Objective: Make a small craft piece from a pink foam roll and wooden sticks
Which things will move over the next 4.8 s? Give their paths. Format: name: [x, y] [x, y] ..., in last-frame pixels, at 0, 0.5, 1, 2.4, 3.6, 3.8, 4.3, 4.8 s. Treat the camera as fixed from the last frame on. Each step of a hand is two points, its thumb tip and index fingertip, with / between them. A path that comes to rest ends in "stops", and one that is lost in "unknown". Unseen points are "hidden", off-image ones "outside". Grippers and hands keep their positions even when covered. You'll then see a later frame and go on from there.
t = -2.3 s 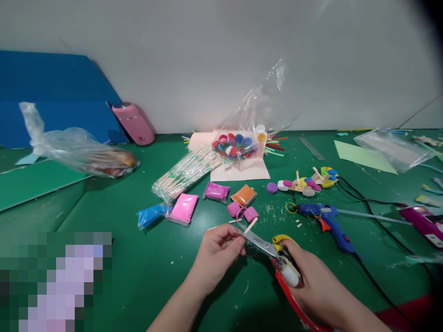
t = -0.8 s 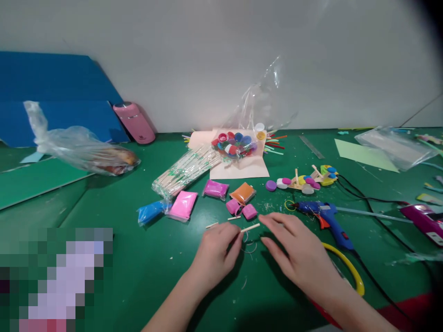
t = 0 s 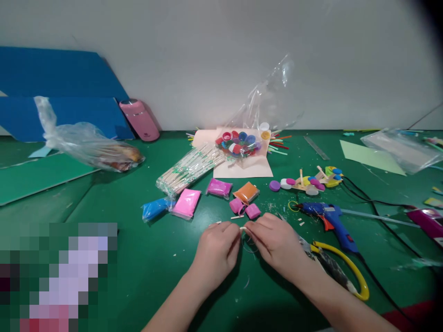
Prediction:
partly cut wooden stick: [240, 229] [233, 219] [217, 209] [210, 202] [226, 222] [226, 222] [226, 228] [231, 222]
short wooden stick piece: hidden [248, 230] [235, 231] [229, 228] [229, 205] [229, 205] [229, 208] [237, 197]
left hand: [233, 232]/[234, 245] [232, 220]/[234, 224] [219, 207]/[217, 204] [210, 201]/[212, 201] [227, 213]/[232, 218] [227, 213]/[231, 220] [228, 213]/[233, 222] [229, 214]/[238, 218]
right hand: [246, 229]/[241, 231] [249, 228]/[243, 239] [234, 229]/[230, 232] [232, 226]/[229, 230] [225, 205]/[228, 208] [225, 204]/[228, 208] [223, 202]/[227, 209] [228, 196]/[233, 204]

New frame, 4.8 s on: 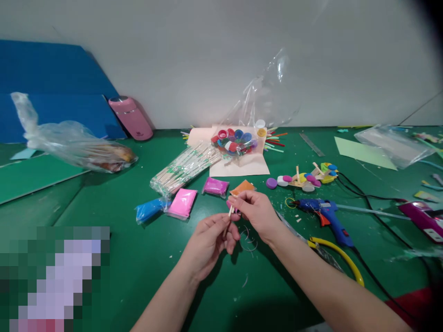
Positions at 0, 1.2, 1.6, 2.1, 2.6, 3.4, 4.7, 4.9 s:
scissors with red and yellow handles: [311, 247] [311, 247] [311, 247] [311, 247] [305, 246] [309, 262] [269, 249] [269, 249]
partly cut wooden stick: [228, 221] [229, 216] [228, 216] [216, 200] [213, 198] [225, 204] [237, 219] [237, 219]
short wooden stick piece: [233, 196] [232, 194] [231, 192] [228, 215] [231, 228] [231, 228] hidden hidden
left hand: [226, 213]/[236, 217] [226, 213]/[234, 221] [225, 214]/[232, 221] [215, 206]/[221, 211] [213, 204]/[219, 206] [221, 208]/[226, 219] [230, 221]/[237, 232] [230, 222]/[232, 239]
right hand: [224, 195]/[229, 203] [223, 194]/[228, 202] [223, 193]/[228, 202] [225, 214]/[228, 219] [298, 249]/[290, 237] [321, 287]/[308, 250] [266, 277]/[262, 234] [265, 267]/[260, 241]

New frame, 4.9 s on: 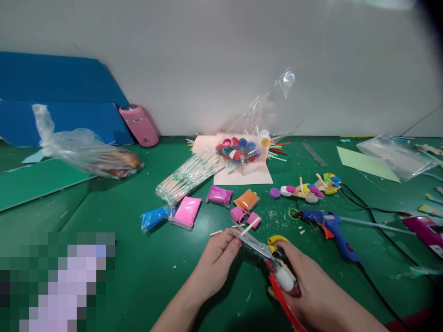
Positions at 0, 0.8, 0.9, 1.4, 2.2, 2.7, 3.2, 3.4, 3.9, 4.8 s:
left hand: [236, 234]/[238, 251] [234, 230]/[238, 245] [235, 231]/[238, 245] [235, 231]/[236, 249] [235, 230]/[232, 241] [236, 231]/[233, 242] stops
right hand: [271, 282]/[266, 254] [267, 288]/[265, 251] [266, 289]/[264, 251] [269, 276]/[266, 262] [265, 275]/[266, 268] [269, 280]/[269, 270] [268, 279]/[268, 269] [268, 277]/[269, 268] [268, 274]/[268, 266] [271, 276]/[270, 269]

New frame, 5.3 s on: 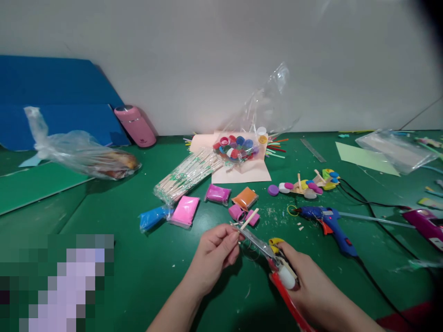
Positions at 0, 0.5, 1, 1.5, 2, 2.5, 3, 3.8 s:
scissors with red and yellow handles: [279, 264] [282, 262] [302, 268] [307, 266] stops
partly cut wooden stick: [245, 224] [227, 216] [233, 217] [255, 280] [247, 278] [243, 269] [219, 232] [215, 231]
short wooden stick piece: hidden hidden hidden hidden hidden hidden [253, 251] [262, 245]
left hand: [234, 230]/[236, 242] [222, 219]/[226, 229] [226, 220]/[231, 230] [248, 279]/[247, 296] [233, 289]/[241, 292] [235, 278]/[239, 288] [216, 237]/[220, 237] [202, 227]/[202, 222]
right hand: [268, 271]/[269, 266] [273, 281]/[273, 261] [318, 288]/[313, 257] [259, 277]/[252, 276] [252, 274]/[249, 284] [249, 268]/[246, 278] [252, 248]/[240, 255] [255, 246]/[252, 258]

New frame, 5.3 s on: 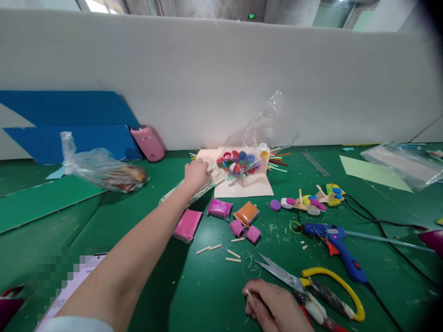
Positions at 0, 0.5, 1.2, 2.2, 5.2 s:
long wooden chopstick: hidden hidden hidden [212, 149] [341, 280]
long wooden chopstick: hidden hidden hidden [214, 151] [340, 278]
left hand: [205, 171]/[205, 166] [210, 176]/[206, 175] [212, 176]/[211, 174] [207, 138]/[209, 138] outside
right hand: [244, 292]/[238, 297] [245, 295]/[238, 298] [245, 298]/[237, 299] [252, 291]/[243, 289] [393, 229]/[374, 243]

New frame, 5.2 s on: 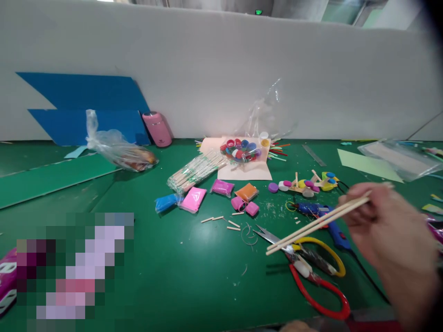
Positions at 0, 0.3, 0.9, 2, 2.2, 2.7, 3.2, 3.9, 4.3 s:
short wooden stick piece: hidden hidden hidden [244, 230] [241, 233] [259, 215] [256, 218] [235, 243] [235, 238]
long wooden chopstick: [317, 221] [253, 252] [212, 230] [210, 221] stops
long wooden chopstick: [318, 227] [254, 254] [234, 246] [223, 244] [223, 242] [245, 219] [240, 203] [231, 204] [232, 209]
left hand: [341, 314]/[341, 292] [251, 240]/[255, 232] [220, 211]/[220, 220] [224, 217]/[226, 222] [227, 219]/[229, 225] [231, 226]/[236, 237] [229, 223]/[233, 232] [236, 232]/[234, 240] [233, 230]/[230, 242]
right hand: [361, 184]/[346, 196] [270, 200]/[261, 212] [234, 199]/[234, 216] [238, 207]/[223, 214] [233, 211]/[223, 216] [252, 197]/[247, 202] [249, 199]/[241, 201] [226, 215]/[216, 221] [227, 215]/[224, 223]

